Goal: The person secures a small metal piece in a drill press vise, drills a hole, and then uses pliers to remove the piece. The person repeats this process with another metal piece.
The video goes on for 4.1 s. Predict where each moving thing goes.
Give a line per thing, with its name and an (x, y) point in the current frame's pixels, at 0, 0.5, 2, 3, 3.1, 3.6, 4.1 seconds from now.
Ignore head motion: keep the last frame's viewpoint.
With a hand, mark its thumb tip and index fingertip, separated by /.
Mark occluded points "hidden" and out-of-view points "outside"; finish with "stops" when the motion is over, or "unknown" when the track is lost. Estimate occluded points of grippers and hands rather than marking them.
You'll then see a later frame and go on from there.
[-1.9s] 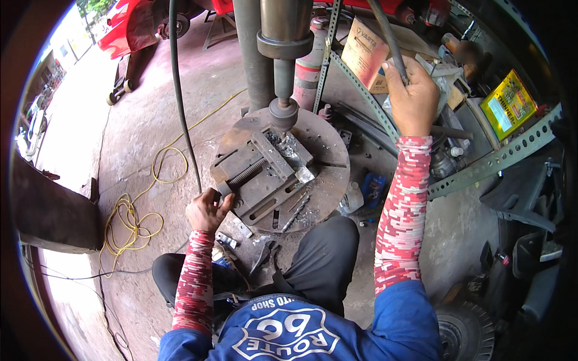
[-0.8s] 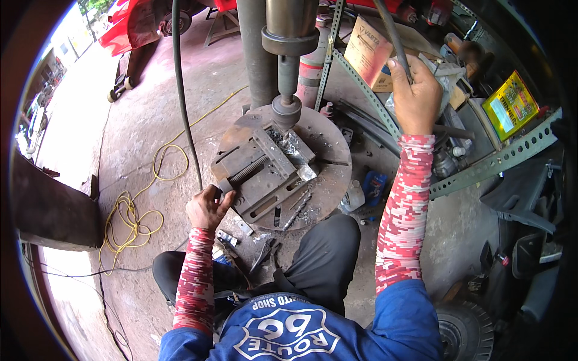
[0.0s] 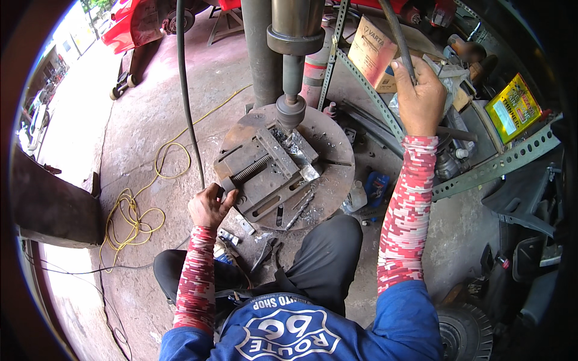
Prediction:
drill press feed lever: (400, 41) (400, 41) (398, 40) (370, 22) (383, 27) (365, 44) (365, 44)
left hand: (236, 192)/(219, 197) (237, 191)/(219, 198) (236, 190)/(218, 197) (237, 191)/(220, 195) (238, 191)/(220, 194) (220, 184)/(219, 188) (209, 196)/(223, 201)
right hand: (395, 62)/(399, 60) (393, 63)/(399, 60) (393, 63)/(398, 61) (359, 50)/(369, 49) (372, 67)/(386, 64) unknown

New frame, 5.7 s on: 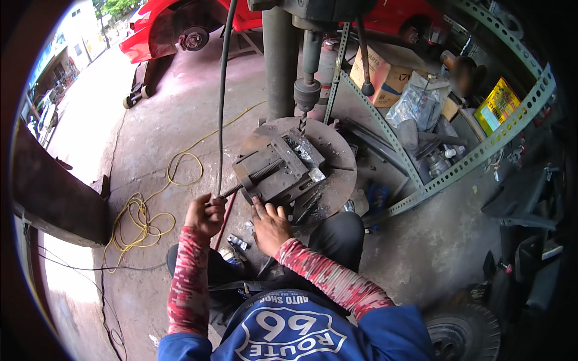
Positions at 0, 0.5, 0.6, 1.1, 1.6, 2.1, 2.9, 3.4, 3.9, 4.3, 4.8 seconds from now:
small shiny metal bracket: (310, 165) (308, 162) (310, 163) (320, 169) (312, 171) (257, 239) stops
hammer: hidden hidden hidden hidden hidden hidden hidden (226, 293) (215, 294) (154, 262) (197, 247)
dark metal pipe: hidden hidden hidden hidden hidden hidden hidden (236, 287) (223, 288) (161, 246) (267, 192)
left hand: (211, 189)/(217, 197) (211, 201)/(227, 205) (206, 209)/(222, 211) (198, 213)/(215, 214) (198, 214)/(215, 216) (184, 225)/(188, 224) (163, 236)/(180, 226) (238, 296)/(236, 306) (231, 298)/(230, 302) (172, 271)/(170, 266) (220, 259)/(218, 252)
right hand: (258, 227)/(257, 206) (313, 172)/(319, 175) (314, 169)/(319, 174) (331, 178)/(332, 175) (323, 179)/(325, 179) (259, 246)/(266, 248) (309, 239)/(311, 231) (361, 236)/(365, 231) (337, 237)/(336, 231) (199, 262)/(203, 248) (265, 173)/(255, 190)

